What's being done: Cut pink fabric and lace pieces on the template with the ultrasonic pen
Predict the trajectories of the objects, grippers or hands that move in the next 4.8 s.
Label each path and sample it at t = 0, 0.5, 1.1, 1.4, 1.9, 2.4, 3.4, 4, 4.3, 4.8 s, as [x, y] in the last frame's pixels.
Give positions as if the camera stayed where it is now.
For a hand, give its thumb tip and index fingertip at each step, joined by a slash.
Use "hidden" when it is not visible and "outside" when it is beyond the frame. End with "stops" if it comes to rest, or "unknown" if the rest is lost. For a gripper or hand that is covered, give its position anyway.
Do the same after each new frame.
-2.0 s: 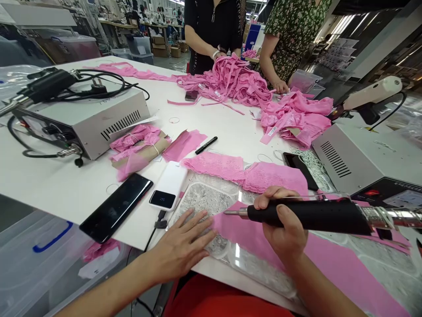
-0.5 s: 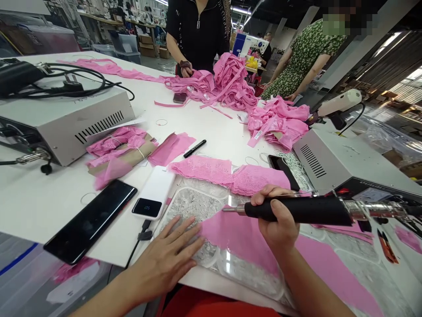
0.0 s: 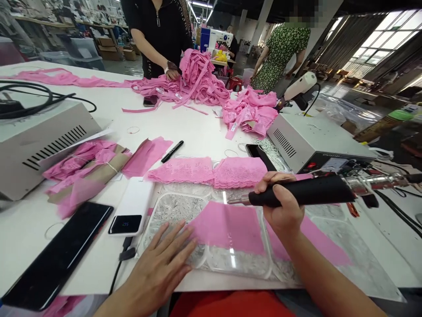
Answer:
black ultrasonic pen: [307, 191] [304, 195] [328, 198] [329, 200] [349, 201] [356, 205] [368, 215] [384, 225] [388, 229] [401, 228]
left hand: [186, 256]/[200, 242] [195, 251]/[208, 238] [192, 250]/[207, 237] [192, 249]/[207, 236] [191, 250]/[206, 235] [190, 249]/[206, 234] [190, 249]/[206, 232] [189, 250]/[204, 233] [189, 249]/[205, 232] [193, 249]/[212, 233]
right hand: [272, 186]/[273, 183] [273, 189]/[273, 187] [291, 191]/[291, 189] [296, 192]/[296, 190] [309, 192]/[310, 191] [316, 196]/[318, 193] [328, 207]/[324, 203] [343, 218]/[336, 213] [345, 224]/[336, 219] [358, 220]/[350, 213]

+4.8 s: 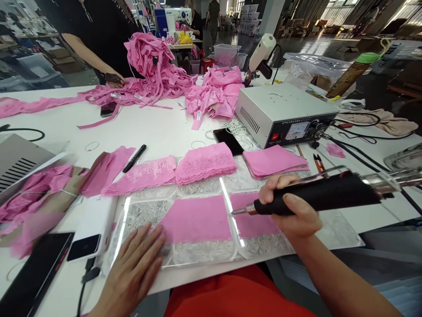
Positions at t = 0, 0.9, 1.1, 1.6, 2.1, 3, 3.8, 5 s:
black ultrasonic pen: [318, 194] [312, 178] [310, 177] [306, 178] [320, 180] [321, 186] [360, 178] [371, 178]
left hand: [156, 256]/[168, 237] [243, 253]/[248, 233] [245, 255]/[248, 234] [246, 255]/[248, 235] [244, 255]/[248, 238] [245, 258]/[249, 241] [242, 242]/[247, 223] [234, 228]/[243, 211]
right hand: [285, 194]/[280, 188] [279, 176]/[278, 172] [278, 176]/[277, 171] [273, 176]/[274, 173] [285, 181]/[283, 175] [290, 191]/[285, 186] [318, 177]/[316, 173] [329, 173]/[328, 170]

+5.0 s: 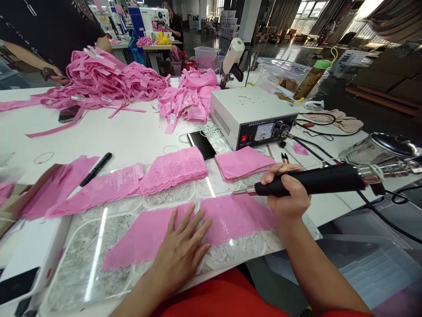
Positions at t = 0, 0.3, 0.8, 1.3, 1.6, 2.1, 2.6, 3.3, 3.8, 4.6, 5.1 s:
black ultrasonic pen: [313, 181] [309, 181] [347, 175] [344, 177] [343, 177] [379, 188] [391, 186] outside outside outside [386, 247]
pink fabric and lace panel: [237, 217] [237, 217] [237, 217] [237, 217] [237, 217] [237, 217] [237, 217] [237, 217] [237, 217] [237, 217] [230, 207]
left hand: [203, 239]/[212, 220] [202, 239]/[211, 220] [201, 237]/[212, 218] [201, 238]/[211, 218] [201, 237]/[212, 218] [200, 237]/[211, 218] [200, 236]/[212, 216] [200, 236]/[212, 216] [200, 236]/[212, 216] [216, 243]/[232, 228] [278, 224]/[280, 223]
right hand: [281, 178]/[280, 175] [276, 179]/[277, 177] [300, 175]/[300, 172] [298, 177]/[299, 175] [296, 176]/[297, 176] [316, 186]/[316, 182] [318, 184]/[319, 182] [336, 195]/[335, 192] [365, 207]/[362, 203] [382, 208]/[382, 204] [376, 222]/[370, 217]

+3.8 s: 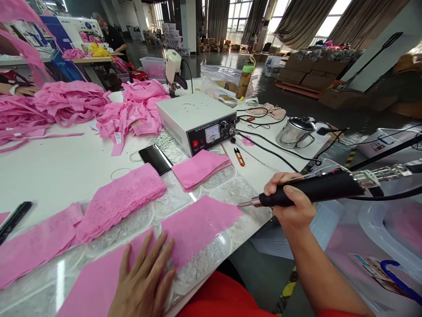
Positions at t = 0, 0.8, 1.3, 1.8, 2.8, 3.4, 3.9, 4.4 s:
black ultrasonic pen: [313, 188] [336, 192] [295, 221] [272, 237] stops
pink fabric and lace panel: [99, 284] [99, 284] [99, 284] [99, 284] [103, 316] outside outside outside
pink fabric and lace panel: [198, 225] [198, 225] [198, 218] [131, 283] [116, 297] outside outside outside
left hand: [166, 267]/[174, 240] [180, 270]/[191, 247] [241, 220]/[243, 218] [65, 310]/[72, 313] outside outside outside [100, 224]/[102, 214]
right hand: [285, 188]/[284, 184] [298, 183]/[299, 179] [301, 193]/[298, 190] unknown

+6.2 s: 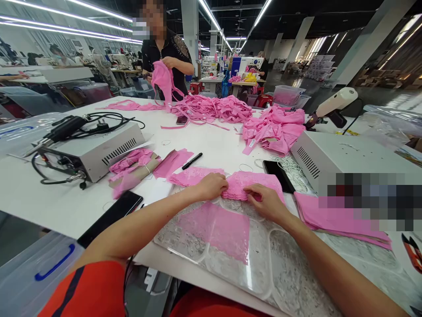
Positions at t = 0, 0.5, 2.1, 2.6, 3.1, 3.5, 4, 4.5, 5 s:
pink lace piece: [252, 185] [250, 184] [245, 190] [264, 182] [285, 173] [301, 239] [308, 252] [311, 259] [303, 263]
left hand: [228, 193]/[227, 187] [229, 194]/[228, 188] [237, 198]/[241, 198] unknown

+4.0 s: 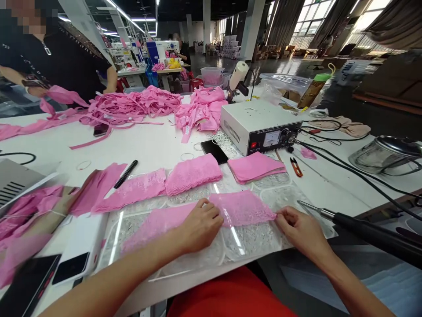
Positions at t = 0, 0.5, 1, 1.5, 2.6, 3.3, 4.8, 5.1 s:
pink lace piece: [243, 209] [245, 213] [242, 220] [242, 220] [242, 220] [242, 220] hidden hidden
plain pink fabric piece: hidden [255, 164] [255, 164] [255, 164] [245, 216] [231, 228] stops
plain pink fabric piece: hidden [256, 163] [255, 162] [255, 162] [244, 215] [238, 212] [175, 233] [182, 231]
left hand: [219, 221]/[215, 229] [223, 218]/[225, 221] [247, 174]/[244, 167] [247, 169]/[243, 165] [224, 231]/[225, 241] [215, 223]/[217, 229] [157, 224]/[155, 235] [165, 233]/[164, 225]
right hand: [276, 215]/[277, 222] [279, 211]/[278, 211] [260, 170]/[257, 168] [262, 170]/[256, 168] [277, 223]/[268, 221] [264, 208]/[259, 209] [188, 207]/[188, 211] [207, 207]/[209, 210]

